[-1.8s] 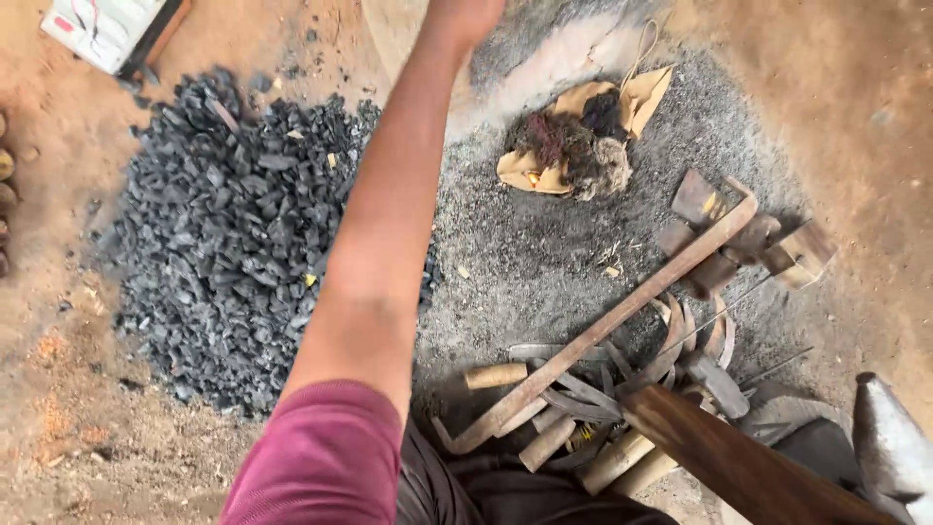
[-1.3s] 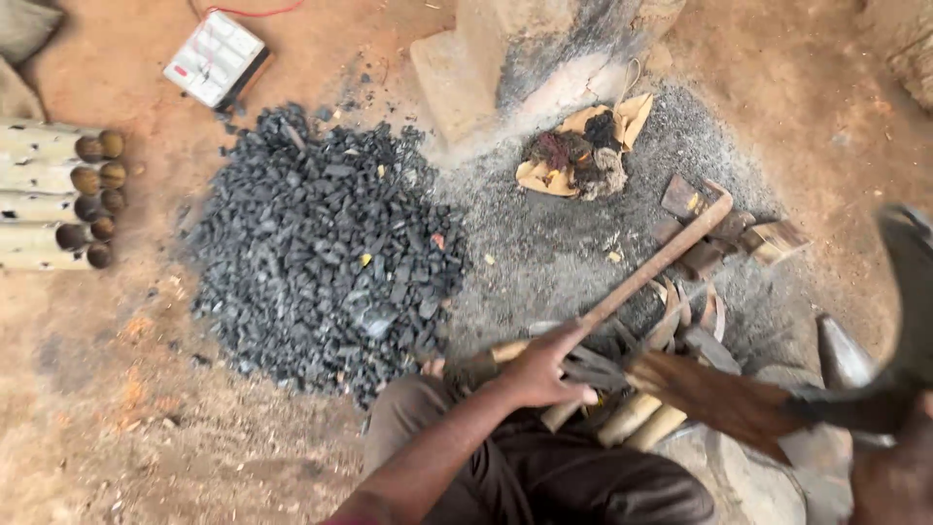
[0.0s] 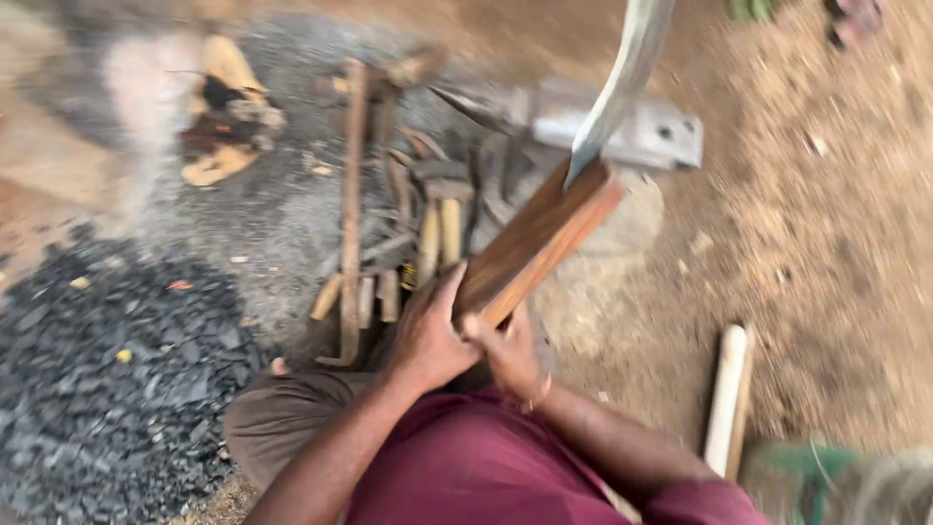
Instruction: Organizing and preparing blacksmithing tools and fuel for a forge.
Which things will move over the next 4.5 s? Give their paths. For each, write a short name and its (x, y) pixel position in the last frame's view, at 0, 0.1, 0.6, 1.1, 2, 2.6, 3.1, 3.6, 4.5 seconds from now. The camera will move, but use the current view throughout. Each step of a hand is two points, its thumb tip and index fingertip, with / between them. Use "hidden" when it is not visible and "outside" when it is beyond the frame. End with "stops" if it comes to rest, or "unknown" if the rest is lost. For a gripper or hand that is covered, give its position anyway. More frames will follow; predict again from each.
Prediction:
wooden block with curved blade: (551, 222) (625, 213) (711, 336) (705, 358) (668, 452) stops
wooden block with curved blade: hidden hidden hidden hidden hidden (348, 54) (354, 100) (365, 172) (684, 350)
left hand: (485, 341)/(456, 259) (525, 343)/(498, 243) (283, 364)/(250, 347) (337, 360)/(300, 343) (351, 324)/(332, 301) (243, 425)/(230, 409) (300, 236)/(213, 170) (359, 278)/(301, 207) (494, 341)/(476, 276)
right hand: (479, 326)/(489, 273) (533, 295)/(539, 261) (681, 356)/(697, 355) (666, 401)/(694, 399) (482, 233)/(478, 223) (346, 71)/(352, 70) unknown

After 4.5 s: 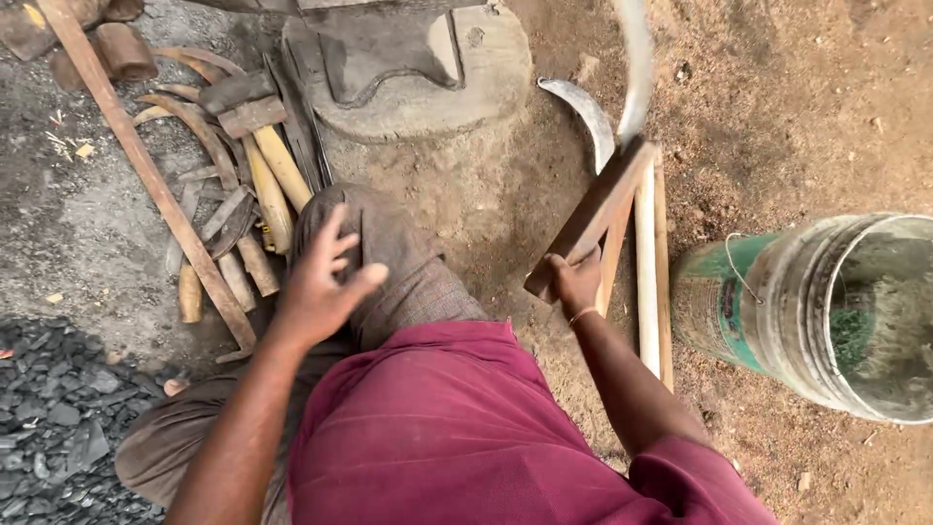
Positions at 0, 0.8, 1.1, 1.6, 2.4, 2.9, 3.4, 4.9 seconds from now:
wooden block with curved blade: (604, 197) (582, 218) (559, 119) stops
left hand: (382, 271)/(338, 207) (185, 361)/(196, 335) (139, 399)/(129, 385) (189, 427)/(172, 414) (314, 362)/(286, 340) (323, 358)/(296, 352) (411, 353)/(379, 336) (411, 409)/(394, 408)
right hand: (552, 252)/(580, 236) (612, 189)/(610, 196) (717, 143)/(665, 145) (681, 164)/(644, 174) (650, 130)/(709, 81) (777, 231)/(849, 214) outside unknown

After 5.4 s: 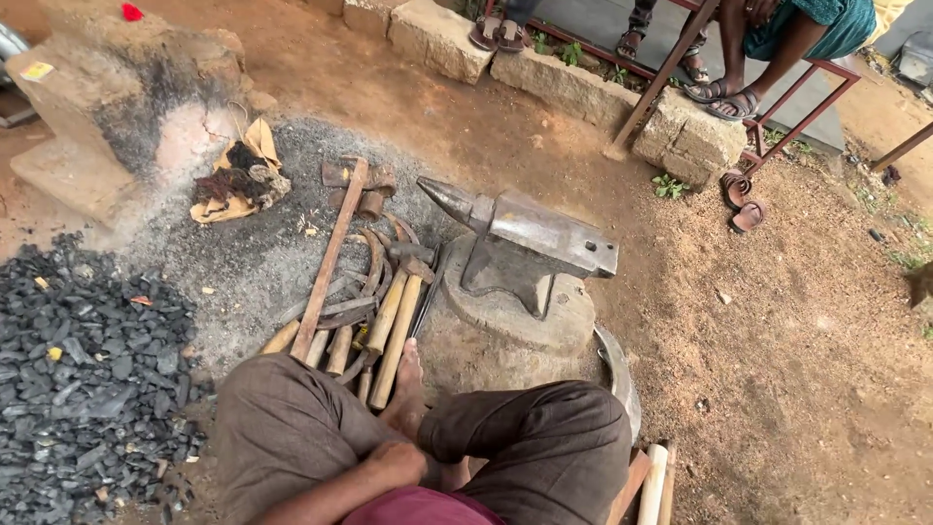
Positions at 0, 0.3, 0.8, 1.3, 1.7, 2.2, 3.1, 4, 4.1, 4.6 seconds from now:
long-handled hammer: (399, 332) (399, 332) (399, 332) (399, 332) (399, 332) (399, 332) (399, 332) (419, 333) (452, 350) (535, 320)
hammer with gray head and thick handle: (389, 306) (389, 306) (389, 306) (389, 306) (389, 306) (389, 306) (389, 306) (381, 298) (380, 290) (389, 381)
left hand: (415, 481)/(410, 477) (416, 476)/(419, 457) (383, 418)/(384, 401) (310, 324)/(293, 318) (297, 328)/(286, 319) (292, 327)/(285, 318) (299, 338)/(287, 329) (387, 317)/(377, 317) (381, 312)/(375, 313) (364, 416)/(373, 395)

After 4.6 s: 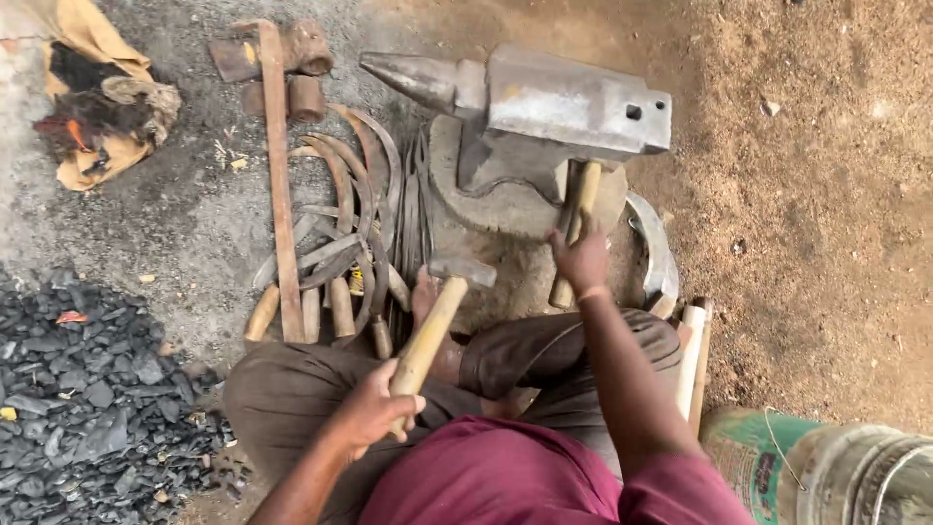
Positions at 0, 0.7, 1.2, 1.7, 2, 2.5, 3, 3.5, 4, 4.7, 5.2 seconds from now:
long-handled hammer: (579, 222) (559, 210) stops
hammer with gray head and thick handle: (430, 338) (624, 241) (612, 248) (590, 230) stops
thin metal poker rod: (426, 204) (426, 204) (426, 204) (426, 204) (433, 193) (435, 188) (432, 189) (411, 133) (305, 208) (244, 127) (266, 188)
brown paper bundle with kindling: (99, 105) (99, 105) (99, 105) (99, 105) (99, 105) (99, 105) (99, 105) (99, 105) (99, 105) (99, 105) (25, 143)
bunch of rusty sickles: (364, 204) (364, 204) (369, 201) (378, 187) (387, 188) (390, 190) (382, 187) (327, 214) stops
left hand: (423, 403)/(420, 364) (465, 337)/(452, 306) (413, 297)/(412, 282) (413, 285)/(410, 284) (419, 279)/(413, 271) (418, 278)/(417, 279) (426, 271)/(417, 267) (445, 248)/(443, 239) (203, 410)/(172, 401) (221, 395)/(208, 394) (216, 403)/(199, 401)
right hand: (554, 237)/(581, 216) (607, 253)/(630, 223) (606, 237)/(610, 220) (432, 277)/(429, 257) (433, 290)/(426, 261) (430, 299)/(428, 275) (433, 297)/(432, 280) (426, 303)/(420, 294) (379, 317)/(371, 304) (322, 218)/(314, 197) (380, 278)/(360, 255)

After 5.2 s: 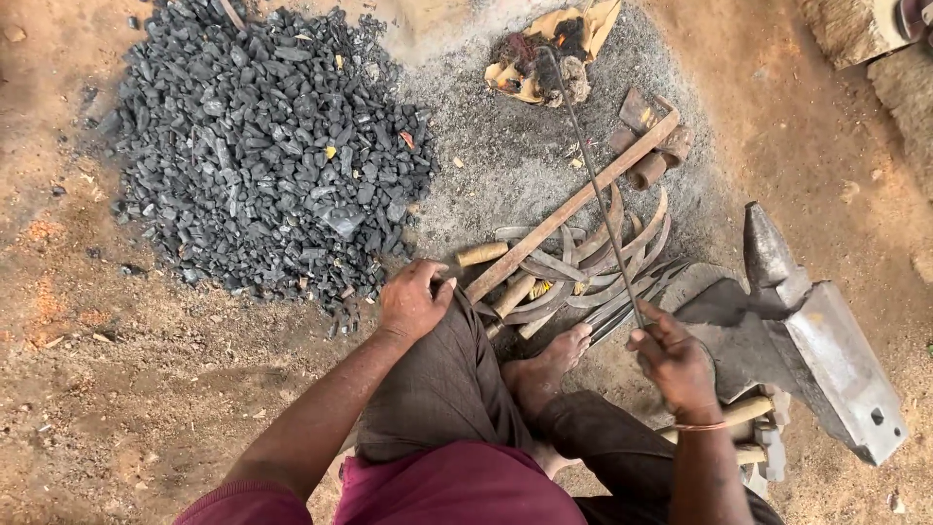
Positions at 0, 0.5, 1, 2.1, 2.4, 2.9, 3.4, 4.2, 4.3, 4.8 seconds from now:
thin metal poker rod: (601, 204) (612, 229) (623, 245) (572, 178) (561, 140) (578, 139) (574, 154) (567, 159) (565, 160) (579, 199)
brown paper bundle with kindling: (547, 58) (556, 56) (556, 56) (541, 32) (537, 39) (549, 54) (548, 49) (570, 60) (570, 60) (549, 53)
right hand: (636, 336)/(635, 308) (604, 352)/(609, 327) (630, 292)/(630, 269) (582, 296)/(582, 266) (580, 265)/(583, 234) (617, 244)/(614, 225) (598, 281)/(602, 258) (592, 282)/(598, 255) (592, 285)/(597, 257) (596, 314)/(604, 287)

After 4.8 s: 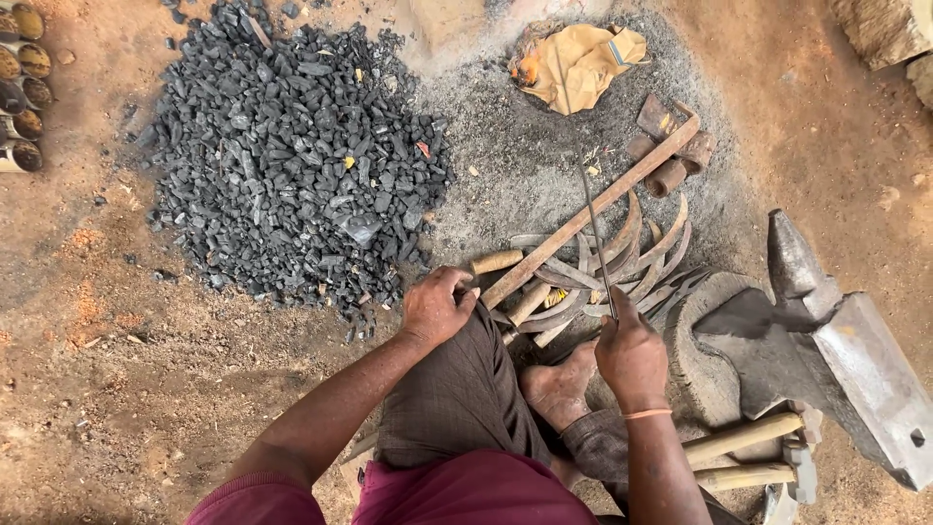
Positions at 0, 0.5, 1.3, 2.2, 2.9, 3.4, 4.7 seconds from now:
thin metal poker rod: (590, 204) (788, 289) (259, 82) (368, 96) (655, 251) (577, 248) (528, 189)
left hand: (472, 295)/(464, 281) (478, 295)/(468, 279) (249, 348)/(214, 343) (260, 349)/(225, 343) (321, 405)/(318, 393) (333, 431)/(334, 428) (330, 426)/(338, 424)
right hand: (610, 320)/(617, 293) (703, 410)/(720, 395) (340, 170)/(339, 136) (422, 235)/(431, 201) (619, 421)/(641, 385) (574, 366)/(587, 329) (545, 300)/(549, 263)

